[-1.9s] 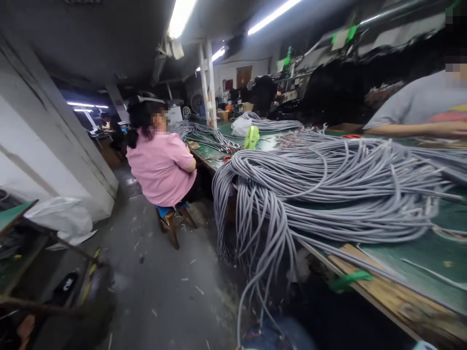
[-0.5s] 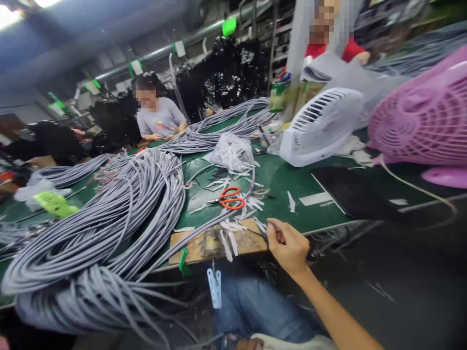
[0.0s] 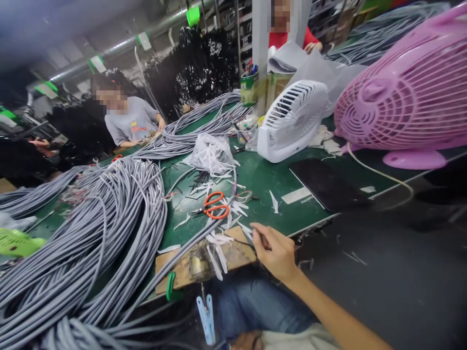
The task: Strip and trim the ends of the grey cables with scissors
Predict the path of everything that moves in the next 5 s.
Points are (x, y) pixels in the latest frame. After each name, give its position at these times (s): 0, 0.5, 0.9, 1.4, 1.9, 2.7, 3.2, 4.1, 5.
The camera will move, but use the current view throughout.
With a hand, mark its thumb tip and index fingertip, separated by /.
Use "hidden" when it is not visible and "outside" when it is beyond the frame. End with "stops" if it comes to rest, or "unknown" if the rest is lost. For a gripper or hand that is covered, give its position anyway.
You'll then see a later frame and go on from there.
orange-handled scissors: (213, 206) (213, 206) (213, 206) (213, 208) (204, 196) (205, 207) stops
grey cable: hidden hidden hidden hidden (163, 168) (177, 170) (186, 175) (190, 183) (197, 183)
right hand: (255, 229)/(248, 227) (227, 223)/(224, 226) (203, 205)/(203, 205) (217, 207)/(205, 202) (209, 194)/(207, 194) (225, 185)/(223, 184) (227, 189)/(226, 186) (209, 151)/(200, 160) (194, 169)/(200, 184)

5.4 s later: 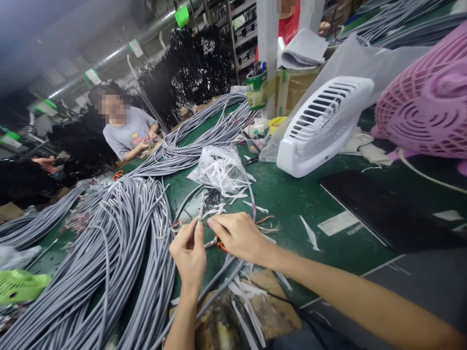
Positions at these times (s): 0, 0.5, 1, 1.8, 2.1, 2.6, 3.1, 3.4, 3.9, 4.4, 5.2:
left hand: (200, 225)/(203, 218) (204, 225)/(206, 217) (204, 226)/(207, 219) (204, 221)/(205, 221) (203, 226)/(204, 223) (206, 227)/(209, 225) (200, 224)/(202, 224) (205, 226)/(207, 224) (203, 224)/(207, 221) (200, 222)/(204, 233) (201, 222)/(204, 223)
right hand: (210, 220)/(215, 235) (210, 219)/(218, 235) (210, 221)/(217, 236) (214, 218)/(221, 231) (214, 220)/(220, 230) (212, 225)/(219, 239) (214, 217)/(220, 229) (212, 220)/(221, 234) (206, 230)/(216, 244) (210, 216)/(220, 232) (203, 227)/(207, 220)

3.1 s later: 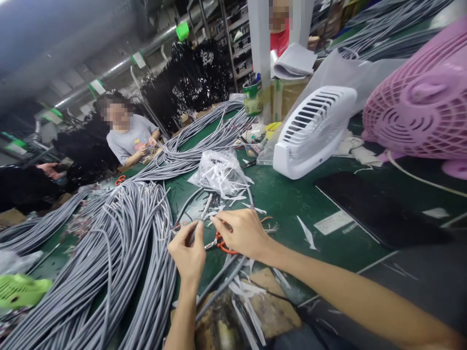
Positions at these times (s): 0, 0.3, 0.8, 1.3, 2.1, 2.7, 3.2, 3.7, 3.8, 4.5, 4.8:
left hand: (200, 224)/(202, 224) (205, 225)/(207, 224) (203, 224)/(207, 221) (200, 221)/(205, 232) (201, 221)/(204, 222) (205, 221)/(205, 213) (208, 223)/(211, 221) (208, 225)/(201, 213) (213, 226)/(205, 214) (205, 224)/(199, 216) (213, 221)/(210, 214)
right hand: (214, 217)/(220, 228) (212, 219)/(220, 233) (206, 228)/(216, 243) (209, 216)/(219, 231) (203, 226)/(206, 220) (211, 221)/(208, 226) (208, 221)/(205, 225) (202, 228)/(203, 212) (207, 218)/(205, 218) (208, 217)/(210, 224) (208, 221)/(211, 223)

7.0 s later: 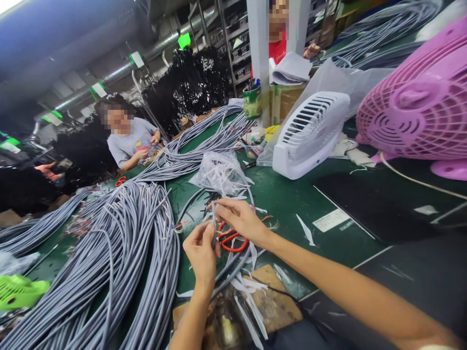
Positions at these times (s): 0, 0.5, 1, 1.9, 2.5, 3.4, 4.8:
orange-handled scissors: (231, 238) (231, 238) (231, 238) (225, 240) (215, 226) (222, 231) (231, 208)
grey cable: (215, 221) (217, 224) (208, 221) (177, 217) (187, 215) (197, 223) (191, 216)
left hand: (212, 222)/(217, 226) (209, 218)/(209, 225) (201, 214)/(206, 216) (178, 219)/(179, 213) (188, 218)/(189, 219) (202, 224)/(206, 228) (196, 217)/(199, 215)
right hand: (213, 207)/(211, 213) (216, 202)/(217, 211) (212, 213)/(214, 217) (233, 234)/(225, 230) (207, 234)/(212, 225) (216, 231)/(222, 236) (230, 206)/(231, 205)

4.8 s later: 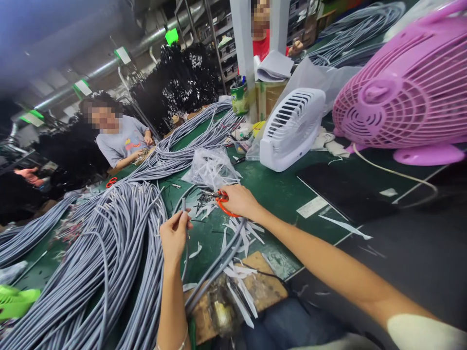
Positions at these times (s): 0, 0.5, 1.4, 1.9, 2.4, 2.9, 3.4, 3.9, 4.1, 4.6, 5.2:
orange-handled scissors: (222, 201) (216, 211) (237, 185) (235, 190) (233, 186) (221, 191) (225, 186) (222, 196) (221, 199) (221, 201) (220, 204)
grey cable: (183, 211) (180, 209) (178, 209) (179, 211) (176, 193) (178, 205) (165, 203) (131, 235) hidden hidden hidden
left hand: (188, 211)/(192, 209) (184, 208)/(187, 207) (182, 209)/(186, 209) (183, 211)/(186, 210) (180, 193)/(178, 195) (183, 205)/(183, 208) (169, 204)/(170, 206) (141, 230)/(142, 234) (154, 224)/(152, 229) (165, 231)/(166, 229) (167, 228)/(169, 231)
right hand: (221, 199)/(222, 199) (212, 211)/(213, 209) (236, 185)/(238, 184) (236, 189)/(236, 184) (235, 184)/(234, 183) (219, 190)/(219, 192) (218, 186)/(224, 190) (217, 196)/(220, 199) (217, 197)/(219, 200) (220, 199)/(219, 203) (220, 203)/(219, 207)

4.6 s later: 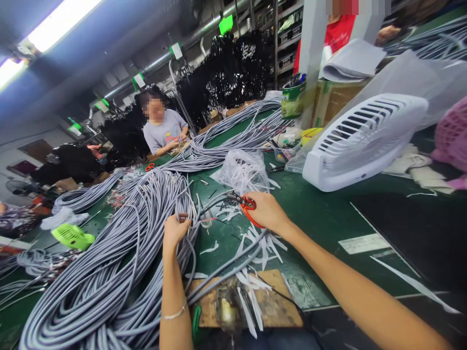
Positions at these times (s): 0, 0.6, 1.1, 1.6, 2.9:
orange-handled scissors: (247, 206) (245, 209) (206, 231) (172, 240) (176, 235)
grey cable: (179, 218) (180, 222) (180, 224) (151, 229) (156, 223)
left hand: (188, 220)/(189, 218) (191, 218)/(192, 220) (182, 223)/(188, 222) (148, 223)/(155, 223) (157, 225)/(159, 220)
right hand: (246, 205)/(244, 208) (246, 208)/(243, 211) (195, 233)/(201, 233) (175, 241)/(172, 243) (175, 235)/(174, 237)

